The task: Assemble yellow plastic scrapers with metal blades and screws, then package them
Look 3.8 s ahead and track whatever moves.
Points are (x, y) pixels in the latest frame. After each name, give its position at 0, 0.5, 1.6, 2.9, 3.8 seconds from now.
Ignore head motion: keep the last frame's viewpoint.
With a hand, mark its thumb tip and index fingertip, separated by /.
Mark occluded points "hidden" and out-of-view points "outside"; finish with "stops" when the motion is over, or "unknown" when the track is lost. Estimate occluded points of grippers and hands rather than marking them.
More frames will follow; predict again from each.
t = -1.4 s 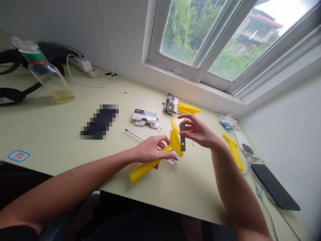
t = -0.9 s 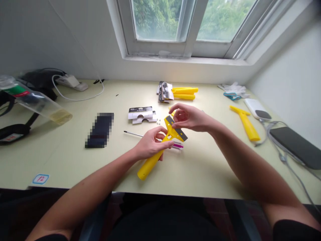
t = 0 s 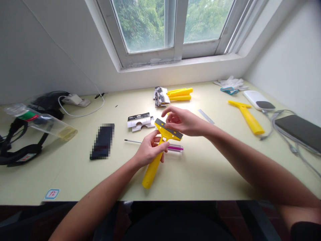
yellow plastic scraper handle: (156, 159) (150, 164) stops
metal scraper blade with holes: (169, 129) (164, 135) (158, 132) (161, 134) (165, 138)
yellow plastic clamp plate: (171, 117) (171, 117) (171, 117) (176, 112) (163, 132)
left hand: (170, 142)/(167, 135) (164, 135)/(162, 137) (161, 131)/(158, 138) (163, 132)/(161, 139) (153, 126)/(163, 132)
right hand: (166, 126)/(164, 119) (161, 133)/(160, 127) (175, 124)/(169, 121) (178, 114)/(177, 114) (162, 128)/(158, 126)

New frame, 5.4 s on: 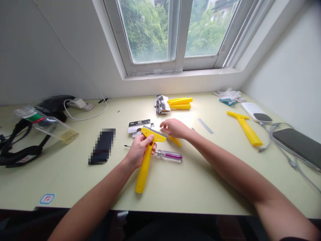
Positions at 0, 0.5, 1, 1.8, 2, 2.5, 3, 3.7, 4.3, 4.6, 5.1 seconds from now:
yellow plastic scraper handle: (146, 162) (147, 164) (146, 167) (146, 166) (147, 159) (150, 151) (142, 161) (142, 159) (145, 160) (145, 161) (139, 152)
metal scraper blade with holes: (155, 131) (157, 134) (159, 135) (161, 137) (164, 135) (162, 131) (154, 126) (154, 125) (151, 126) (150, 126) (139, 121)
yellow plastic clamp plate: (153, 135) (156, 138) (150, 136) (158, 139) (161, 137) (160, 135) (154, 130) (153, 130) (151, 132) (150, 131) (139, 125)
small metal screw: hidden hidden hidden hidden hidden hidden hidden hidden (161, 131) (159, 131) (146, 124)
left hand: (156, 135)/(154, 137) (158, 137)/(156, 139) (160, 138)/(157, 143) (161, 140)/(161, 141) (161, 142)/(154, 127) (156, 144)/(160, 132) (158, 140)/(158, 135) (156, 138)/(156, 132) (157, 139)/(157, 134) (157, 138)/(156, 134) (146, 131)/(143, 129)
right hand: (163, 129)/(162, 129) (161, 126)/(163, 129) (152, 135)/(153, 136) (156, 138)/(156, 138) (160, 135)/(162, 136) (168, 124)/(164, 127) (194, 129)/(194, 130) (181, 122)/(181, 124) (162, 132)/(161, 134) (162, 131)/(162, 131) (166, 149)/(166, 143)

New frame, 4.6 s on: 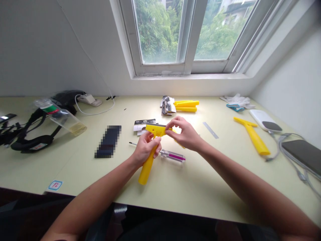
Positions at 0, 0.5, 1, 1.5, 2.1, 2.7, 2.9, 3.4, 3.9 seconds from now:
yellow plastic scraper handle: (149, 158) (144, 149) (142, 148) (145, 150) (145, 151) (144, 148) stops
metal scraper blade with holes: (157, 125) (146, 119) (143, 118) (147, 120) (149, 120) (145, 119) stops
yellow plastic clamp plate: (156, 130) (146, 123) (144, 122) (147, 124) (148, 124) (145, 123) stops
screwdriver with clear and purple handle: (161, 152) (161, 152) (184, 137) (200, 110) (196, 113) (190, 118) (190, 115) stops
small metal screw: (165, 131) (152, 123) (149, 121) (154, 124) (155, 125) (152, 123) stops
left hand: (163, 137)/(162, 134) (153, 130)/(149, 127) (150, 127)/(146, 125) (154, 130)/(149, 128) (155, 131)/(151, 128) (153, 129)/(148, 128) stops
right hand: (168, 131)/(167, 131) (170, 149)/(171, 144) (197, 129)/(194, 125) (228, 92)/(234, 93) (220, 102)/(226, 98) (206, 116)/(204, 103) (209, 113)/(206, 101) (213, 106)/(212, 105) (207, 112)/(208, 98)

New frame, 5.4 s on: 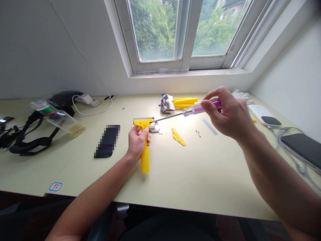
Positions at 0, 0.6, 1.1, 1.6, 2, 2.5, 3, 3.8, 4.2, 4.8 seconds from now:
metal scraper blade with holes: (143, 118) (143, 119) (143, 119) (145, 119) (142, 117) (146, 118) (150, 119) (153, 119) (156, 120) (161, 122)
yellow plastic clamp plate: (143, 123) (143, 123) (144, 123) (145, 123) (142, 121) (143, 118) (150, 123) (152, 124) (155, 125) (159, 126)
screwdriver with clear and purple handle: (186, 112) (185, 113) (186, 112) (186, 115) (201, 105) (163, 148) (158, 149) stops
left hand: (151, 128)/(146, 127) (152, 129)/(147, 128) (152, 129)/(146, 128) (153, 130)/(147, 129) (144, 125)/(143, 125) (144, 123)/(142, 119) (153, 128)/(151, 126) (158, 132)/(157, 127) (159, 133)/(159, 129) (162, 136)/(153, 120)
right hand: (200, 108)/(201, 94) (202, 107)/(205, 89) (201, 111)/(201, 94) (202, 113)/(201, 97) (218, 101)/(216, 96) (175, 151)/(173, 147) (162, 133)/(163, 135) (161, 128)/(162, 129) (161, 130)/(161, 126) (165, 130)/(162, 128)

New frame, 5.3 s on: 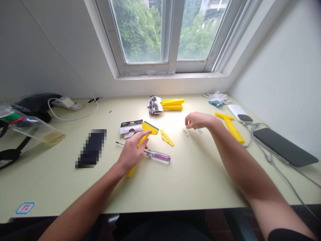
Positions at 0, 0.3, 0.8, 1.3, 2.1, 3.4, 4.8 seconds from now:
yellow plastic scraper handle: (139, 151) (139, 152) (140, 155) (140, 156) (140, 156) (130, 145) (130, 144)
metal scraper blade with holes: (151, 125) (151, 123) (153, 123) (150, 122) (150, 123) (135, 114) (134, 115)
yellow plastic clamp plate: (150, 129) (150, 126) (152, 128) (149, 126) (149, 127) (134, 118) (135, 119)
screwdriver with clear and purple handle: (147, 152) (147, 152) (147, 152) (147, 152) (147, 152) (187, 105) (168, 110)
small metal screw: hidden hidden hidden (152, 128) (152, 127) (131, 118) (131, 119)
left hand: (150, 140)/(152, 131) (150, 137)/(150, 129) (148, 136)/(147, 127) (147, 138)/(149, 128) (147, 139)/(149, 130) (132, 128)/(130, 119) (133, 128)/(131, 121)
right hand: (188, 127)/(187, 128) (185, 131)/(183, 131) (164, 125)/(164, 126) (154, 129)/(152, 130) (152, 130)/(153, 129) (209, 87)/(213, 93) (186, 108)/(190, 91)

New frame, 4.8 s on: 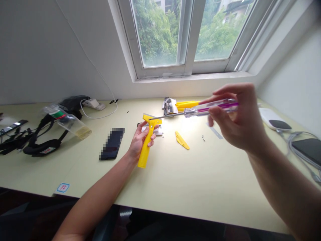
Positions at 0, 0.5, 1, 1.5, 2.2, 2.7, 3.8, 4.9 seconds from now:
right hand: (208, 110)/(214, 93) (209, 111)/(209, 98) (202, 114)/(204, 100) (204, 113)/(205, 96) (202, 113)/(204, 93) (202, 114)/(205, 94) (203, 110)/(205, 98) (217, 101)/(221, 95)

